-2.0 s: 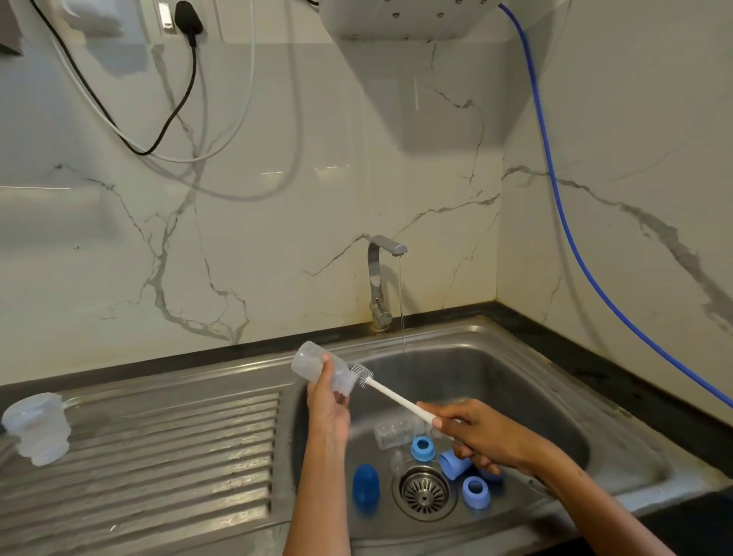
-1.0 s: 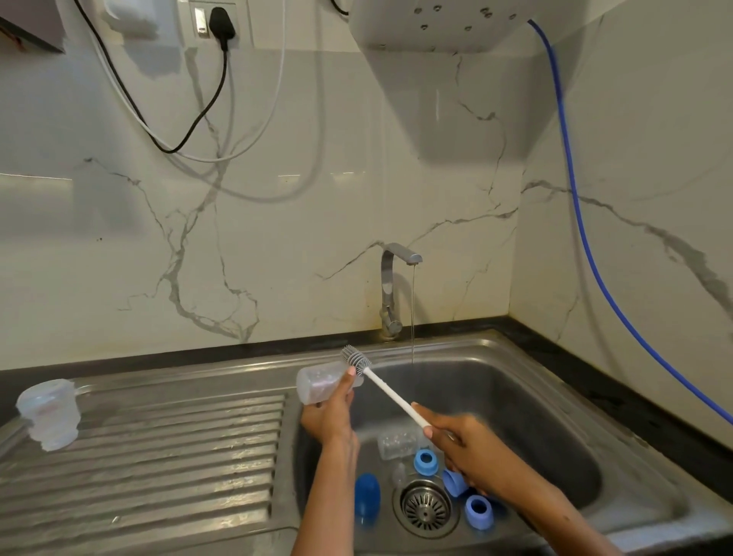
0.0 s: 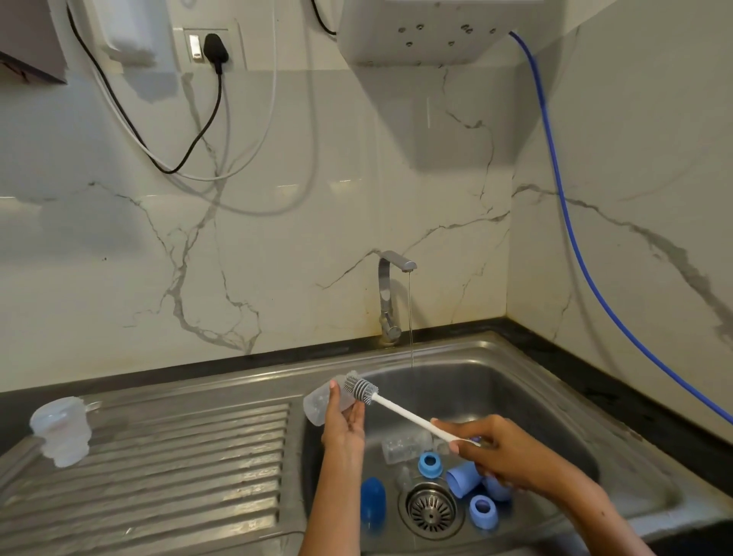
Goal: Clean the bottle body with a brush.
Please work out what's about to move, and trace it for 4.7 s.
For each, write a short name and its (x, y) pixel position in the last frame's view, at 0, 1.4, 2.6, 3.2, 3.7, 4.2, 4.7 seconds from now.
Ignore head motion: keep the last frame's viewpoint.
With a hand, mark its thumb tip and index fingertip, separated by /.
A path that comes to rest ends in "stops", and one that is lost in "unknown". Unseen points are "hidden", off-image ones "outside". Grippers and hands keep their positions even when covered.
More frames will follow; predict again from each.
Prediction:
white bottle brush: (438, 432) (450, 435) (449, 413) (444, 411) (460, 415) (455, 428) (437, 434)
clear plastic baby bottle: (330, 400) (352, 372) (386, 386) (386, 384) (353, 389) (361, 381) (360, 380)
left hand: (340, 384)/(342, 398) (369, 381)/(346, 370) (393, 409)/(375, 375) (398, 406)/(382, 378) (364, 383)/(359, 393) (376, 380)/(374, 385) (347, 359)/(364, 365)
right hand: (450, 441)/(431, 421) (456, 433)/(436, 421) (453, 419)/(437, 396) (448, 414)/(433, 389) (469, 418)/(452, 401) (466, 434)/(446, 423) (442, 434)/(424, 423)

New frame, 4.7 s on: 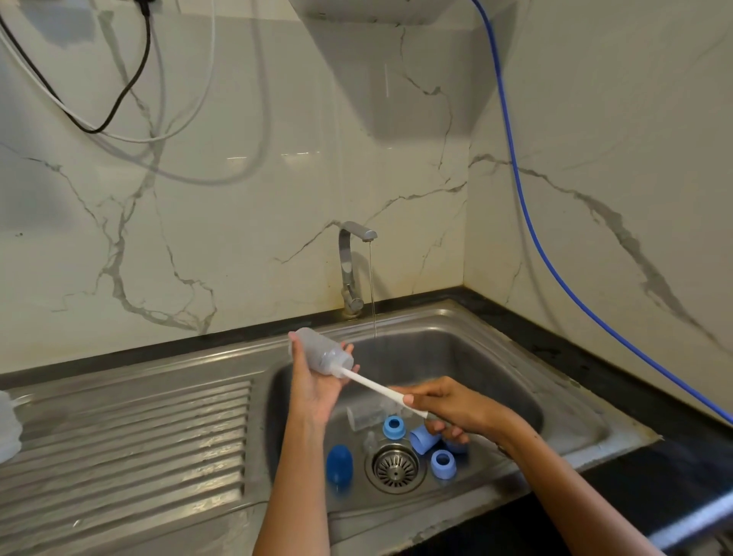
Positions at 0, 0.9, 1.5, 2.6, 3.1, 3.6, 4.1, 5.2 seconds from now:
white bottle brush: (399, 398) (410, 398) (408, 407) (394, 394) (398, 398) (420, 408) (391, 387) (416, 405)
left hand: (308, 332)/(326, 338) (316, 327)/(319, 325) (330, 346)/(328, 343) (320, 339)/(329, 340) (314, 344)/(309, 349) (307, 343)/(322, 350) (324, 340)/(328, 342) (314, 342)/(324, 350)
right hand: (404, 397)/(387, 389) (408, 387)/(387, 385) (406, 400)/(399, 415) (395, 394)/(379, 381) (405, 398)/(388, 390) (418, 405)/(397, 397) (397, 394)/(380, 370) (416, 402)/(393, 396)

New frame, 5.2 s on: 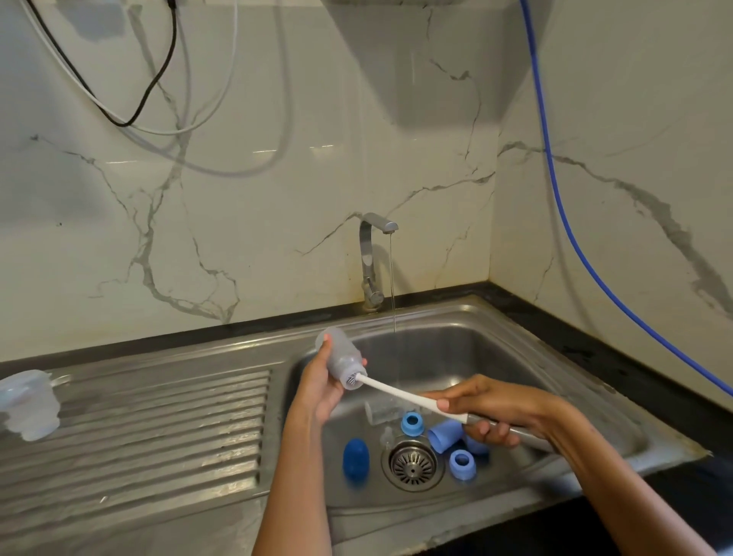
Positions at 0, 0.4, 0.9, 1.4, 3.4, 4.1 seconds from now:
white bottle brush: (435, 406) (445, 403) (430, 411) (419, 397) (463, 386) (466, 396)
clear plastic baby bottle: (341, 357) (331, 347) (334, 354) (346, 357) (381, 327) (390, 327)
left hand: (332, 337)/(342, 345) (318, 333)/(327, 335) (321, 335)/(334, 343) (343, 338)/(340, 343) (381, 327)/(378, 327) (398, 324)/(382, 318)
right hand: (436, 403)/(412, 396) (443, 399)/(420, 394) (426, 405)/(404, 394) (420, 396)/(401, 378) (468, 386)/(464, 395) (469, 394)/(467, 403)

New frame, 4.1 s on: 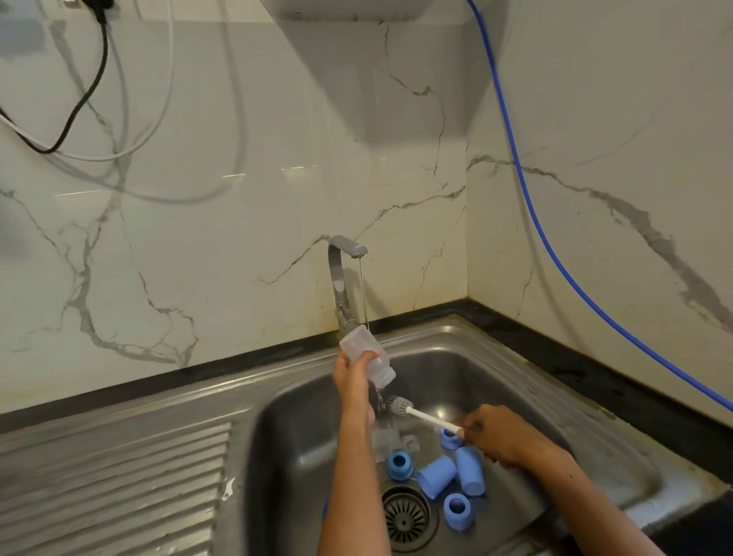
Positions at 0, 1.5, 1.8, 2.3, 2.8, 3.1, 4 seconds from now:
clear plastic baby bottle: (366, 355) (341, 352) (363, 355) (356, 344) (363, 348) (362, 345) hidden
left hand: (375, 352)/(358, 346) (338, 349)/(337, 360) (358, 336)/(362, 344) (349, 340)/(350, 324) (354, 335)/(356, 346) (339, 344)/(361, 350) unknown

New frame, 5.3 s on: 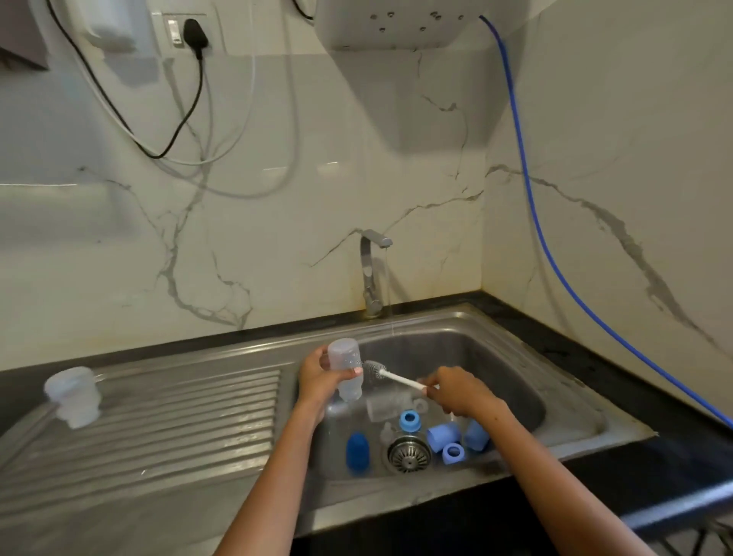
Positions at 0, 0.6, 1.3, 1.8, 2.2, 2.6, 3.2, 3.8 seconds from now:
white bottle brush: (419, 386) (401, 397) (398, 403) (346, 386) (298, 400) (297, 402) (289, 402) (359, 385)
clear plastic baby bottle: (346, 367) (341, 388) (353, 402) (229, 370) (83, 423) (71, 426) (67, 429) (40, 449)
left hand: (361, 372)/(341, 347) (348, 388)/(318, 365) (356, 403)/(343, 380) (230, 377)/(201, 348) (57, 426)/(17, 403) (39, 430)/outside (41, 433)/outside (178, 393)/(153, 377)
right hand: (427, 385)/(421, 389) (405, 399)/(409, 406) (406, 406)/(405, 412) (351, 395)/(347, 397) (300, 408)/(296, 410) (303, 407)/(293, 423) (292, 406)/(284, 419) (363, 389)/(357, 398)

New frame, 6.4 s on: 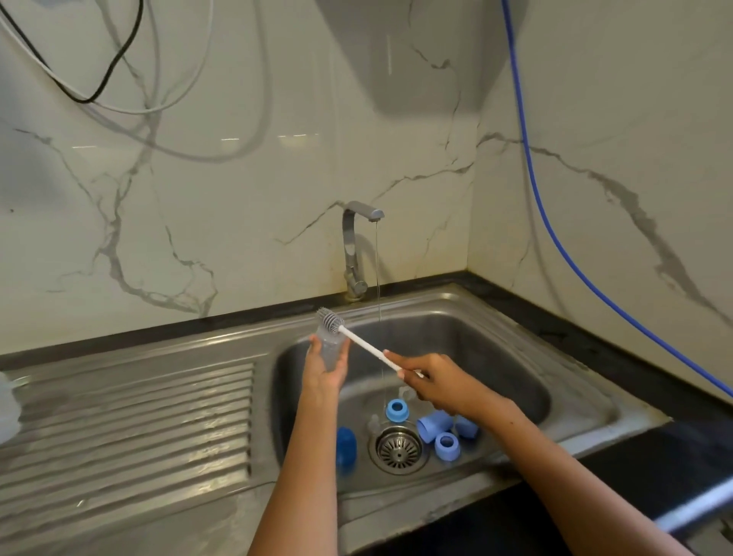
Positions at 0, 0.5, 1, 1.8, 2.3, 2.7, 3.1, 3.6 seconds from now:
white bottle brush: (394, 366) (408, 374) (409, 363) (415, 366) (410, 372) (404, 349) (414, 357) (411, 348)
clear plastic baby bottle: (330, 342) (327, 348) (323, 341) (334, 335) (325, 342) (355, 332) (356, 329) (360, 329)
left hand: (314, 341)/(330, 343) (310, 338)/(323, 347) (324, 330)/(332, 337) (339, 333)/(334, 343) (331, 336)/(325, 348) (356, 331)/(352, 339) (351, 329)/(354, 338) (350, 329)/(360, 335)
right hand: (403, 371)/(383, 351) (412, 374)/(392, 358) (414, 365)/(395, 347) (418, 363)/(402, 348) (411, 367)/(394, 356) (408, 347)/(393, 331) (414, 354)/(400, 339) (409, 344)/(398, 324)

